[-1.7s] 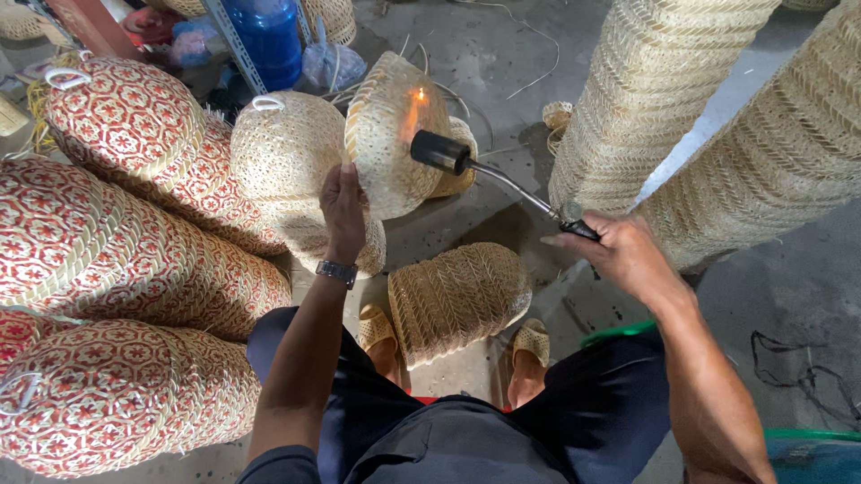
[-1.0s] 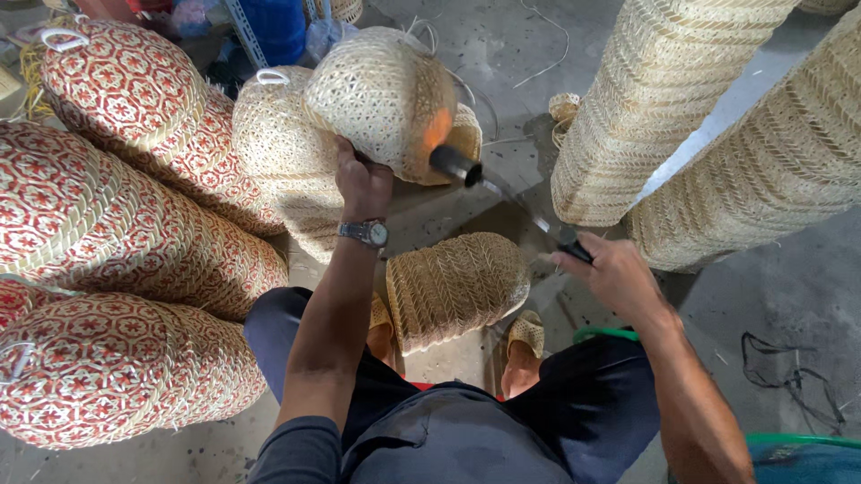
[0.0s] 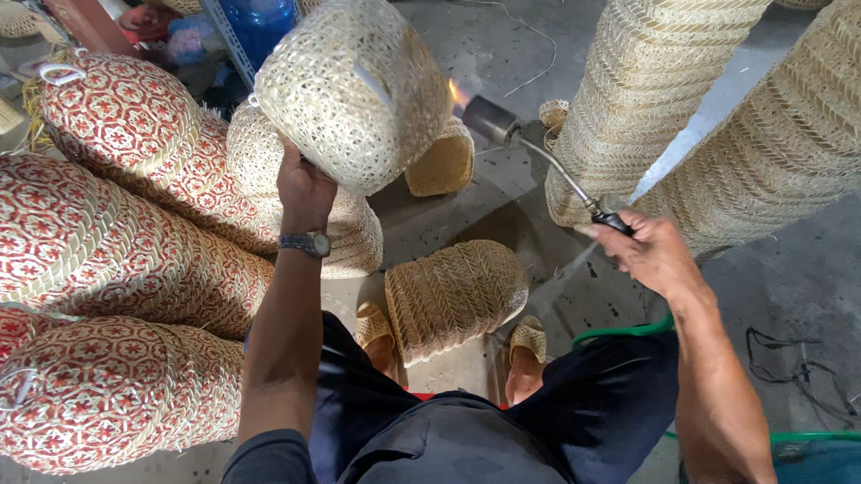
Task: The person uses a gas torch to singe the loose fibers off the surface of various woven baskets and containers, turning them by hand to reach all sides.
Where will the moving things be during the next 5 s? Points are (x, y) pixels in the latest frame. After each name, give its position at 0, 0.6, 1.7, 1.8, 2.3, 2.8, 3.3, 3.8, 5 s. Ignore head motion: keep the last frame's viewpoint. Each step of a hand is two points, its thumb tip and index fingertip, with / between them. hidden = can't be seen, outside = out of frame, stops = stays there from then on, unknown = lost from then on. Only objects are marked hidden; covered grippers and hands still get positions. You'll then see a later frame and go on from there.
gas torch: (545, 159) (539, 176) (540, 164) (524, 176) (492, 187) (578, 138) (541, 159) (477, 149) (254, 131)
cream woven dome basket with loop: (352, 94) (344, 90) (374, 136) (378, 138) (380, 128) (368, 84) (269, 117) (261, 89) (110, 115)
left hand: (285, 139)/(305, 117) (265, 129)/(289, 110) (305, 134)/(320, 134) (319, 139)/(332, 142) (346, 143)/(356, 128) (331, 113)/(340, 104) (259, 163)/(270, 165) (236, 141)/(241, 136) (84, 165)/(72, 155)
right hand: (591, 237)/(586, 225) (584, 248)/(573, 238) (595, 231)/(592, 226) (586, 234)/(582, 222) (552, 245)/(546, 230) (600, 219)/(607, 234) (570, 222)/(582, 240) (513, 208)/(530, 217) (294, 150)/(326, 141)

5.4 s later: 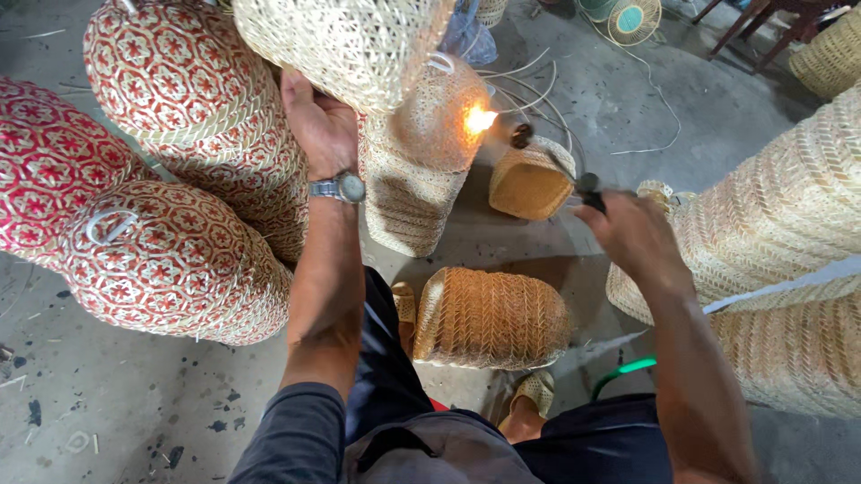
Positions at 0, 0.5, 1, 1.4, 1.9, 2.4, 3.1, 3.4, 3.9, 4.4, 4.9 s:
gas torch: (554, 161) (657, 195) (547, 159) (557, 106) (533, 180) (501, 205) (667, 253) (647, 260) (592, 171) (580, 67) (611, 112)
cream woven dome basket with loop: (343, 40) (428, 84) (435, 101) stops
short stack of nested woven baskets: (491, 319) (491, 319) (491, 319) (491, 319) (491, 319) (491, 319) (499, 331) (501, 335) (499, 337) (504, 332) (506, 328)
left hand: (291, 77)/(293, 65) (385, 121)/(389, 122) (396, 137)/(391, 134) (390, 167)/(388, 163) (376, 184)/(377, 182) (412, 222)/(413, 223) (456, 327)/(445, 333) (460, 332)/(455, 339) (468, 335)/(464, 335) (467, 335)/(446, 343) (466, 331)/(454, 338)
right hand: (575, 203)/(594, 211) (655, 255)/(665, 277) (582, 218)/(587, 225) (581, 159)/(592, 180) (559, 238)/(562, 245) (530, 264)/(537, 258) (656, 317)/(655, 325) (645, 324)/(648, 325) (620, 224)/(622, 228) (605, 94)/(627, 117) (642, 158)/(644, 178)

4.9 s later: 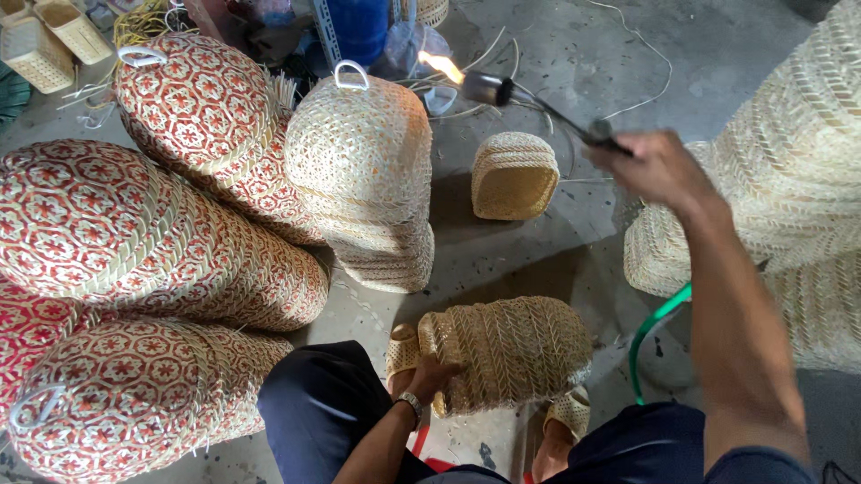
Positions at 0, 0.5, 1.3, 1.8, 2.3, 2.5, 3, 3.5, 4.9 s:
gas torch: (545, 108) (606, 249) (709, 318) (726, 284) (739, 303) (742, 297) (746, 278) (762, 269) (695, 302)
cream woven dome basket with loop: hidden (464, 338) (538, 164) (524, 166) (491, 169) (495, 170) (499, 182) (472, 190) (420, 167)
short stack of nested woven baskets: (503, 354) (538, 342) (509, 375) stops
left hand: (464, 363)/(454, 373) (512, 320)/(506, 327) (508, 224)/(507, 205) (452, 221)/(447, 151) (401, 189)/(409, 179) (414, 201)/(412, 191) (450, 224)/(428, 210) (393, 222)/(385, 209) (304, 203)/(360, 157)
right hand: (592, 154)/(603, 172) (591, 318)/(616, 351) (714, 399)/(711, 415) (775, 408)/(779, 396) (812, 437)/(805, 417) (811, 424)/(818, 410) (815, 412)/(811, 384) (843, 399)/(834, 363) (793, 421)/(779, 386)

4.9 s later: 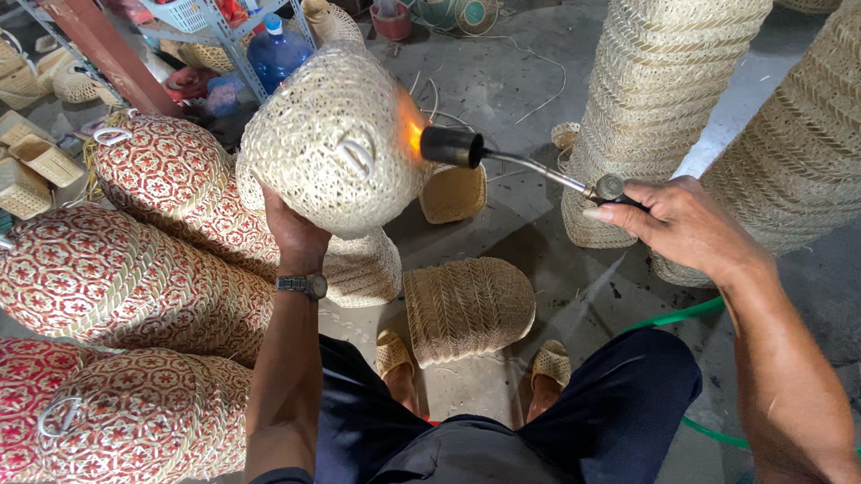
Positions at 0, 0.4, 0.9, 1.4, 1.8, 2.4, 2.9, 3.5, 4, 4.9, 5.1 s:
gas torch: (531, 165) (532, 183) (521, 169) (527, 153) (539, 152) (521, 154) (497, 154) (498, 189) (515, 204) (560, 139) (568, 131)
cream woven dome basket with loop: (336, 140) (338, 129) (338, 121) (341, 122) (349, 136) (368, 137) (396, 143) (386, 141) (370, 123) (374, 109) (384, 111)
left hand: (257, 178)/(293, 144) (264, 175)/(305, 147) (271, 172)/(298, 140) (274, 170)/(297, 142) (277, 165)/(299, 151) (322, 178)/(346, 183) (375, 182)/(387, 200) (360, 167)/(379, 148) (325, 158)/(336, 138) (411, 169)/(418, 164) (425, 191)/(424, 191)
right hand: (608, 216)/(606, 205) (593, 230)/(590, 214) (570, 227)/(584, 230) (578, 221)/(577, 216) (597, 205)/(591, 195) (580, 212)/(580, 202) (549, 212)/(562, 205) (552, 236)/(585, 247) (574, 252)/(577, 238) (615, 214)/(636, 216) (619, 202)/(637, 189)

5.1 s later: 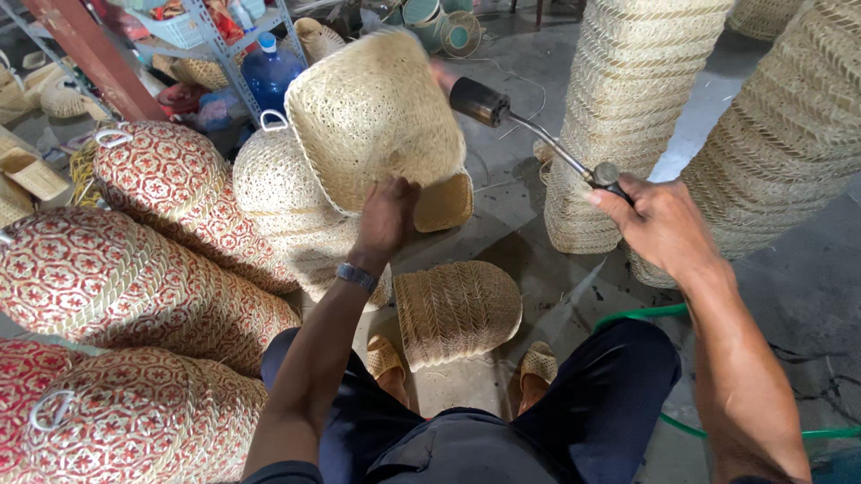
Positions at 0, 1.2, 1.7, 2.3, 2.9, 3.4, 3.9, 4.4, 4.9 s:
gas torch: (542, 134) (537, 109) (544, 100) (483, 152) (422, 229) (428, 221) (466, 183) (494, 210) (428, 194)
cream woven dome basket with loop: (375, 121) (419, 144) (452, 172) (458, 267) (423, 210) (421, 206) (414, 199) (381, 170) (417, 162)
left hand: (414, 195)/(413, 196) (443, 228)/(448, 224) (490, 256)/(474, 217) (397, 277)/(401, 273) (388, 260)/(394, 251) (397, 253)/(399, 247) (401, 255)/(392, 238) (373, 234)/(365, 223) (394, 228)/(403, 216)
right hand: (590, 197)/(606, 187) (543, 180)/(570, 198) (541, 189)/(549, 204) (515, 216)/(535, 222) (461, 273)/(469, 263) (468, 263)/(481, 263) (493, 237)/(512, 238) (519, 256)/(530, 259) (466, 239)/(480, 238)

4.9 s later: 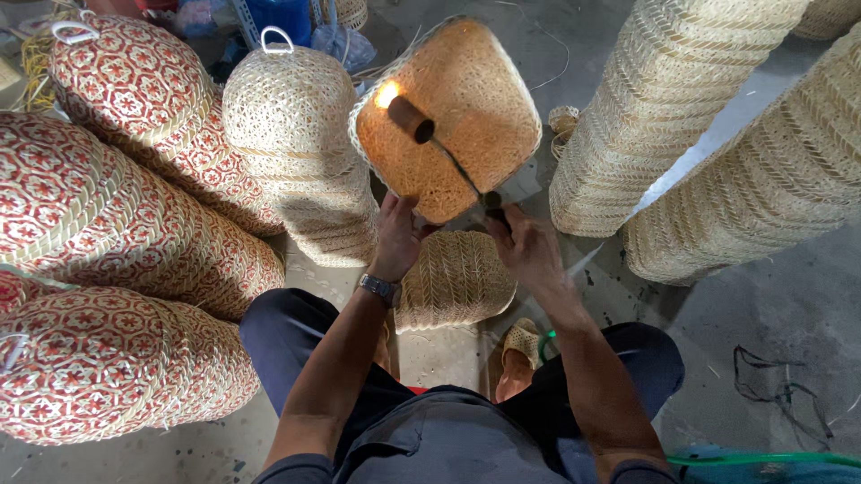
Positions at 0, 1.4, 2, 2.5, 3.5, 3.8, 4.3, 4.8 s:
gas torch: (453, 161) (476, 174) (537, 145) (547, 163) (560, 156) (537, 150) (496, 175) (595, 152)
cream woven dome basket with loop: (445, 121) (419, 98) (410, 72) (432, 80) (460, 115) (481, 128) (489, 131) (454, 132)
left hand: (408, 193)/(418, 180) (389, 170)/(371, 146) (400, 153)/(388, 133) (419, 161)/(396, 135) (417, 169)/(412, 154) (434, 170)/(436, 156) (440, 169)/(438, 178) (411, 171)/(414, 171)
right hand: (489, 219)/(502, 219) (507, 216)/(531, 213) (557, 211)/(582, 219) (567, 216)/(589, 224) (578, 203)/(603, 210) (555, 202)/(574, 207) (531, 224)/(537, 217) (615, 212)/(622, 231)

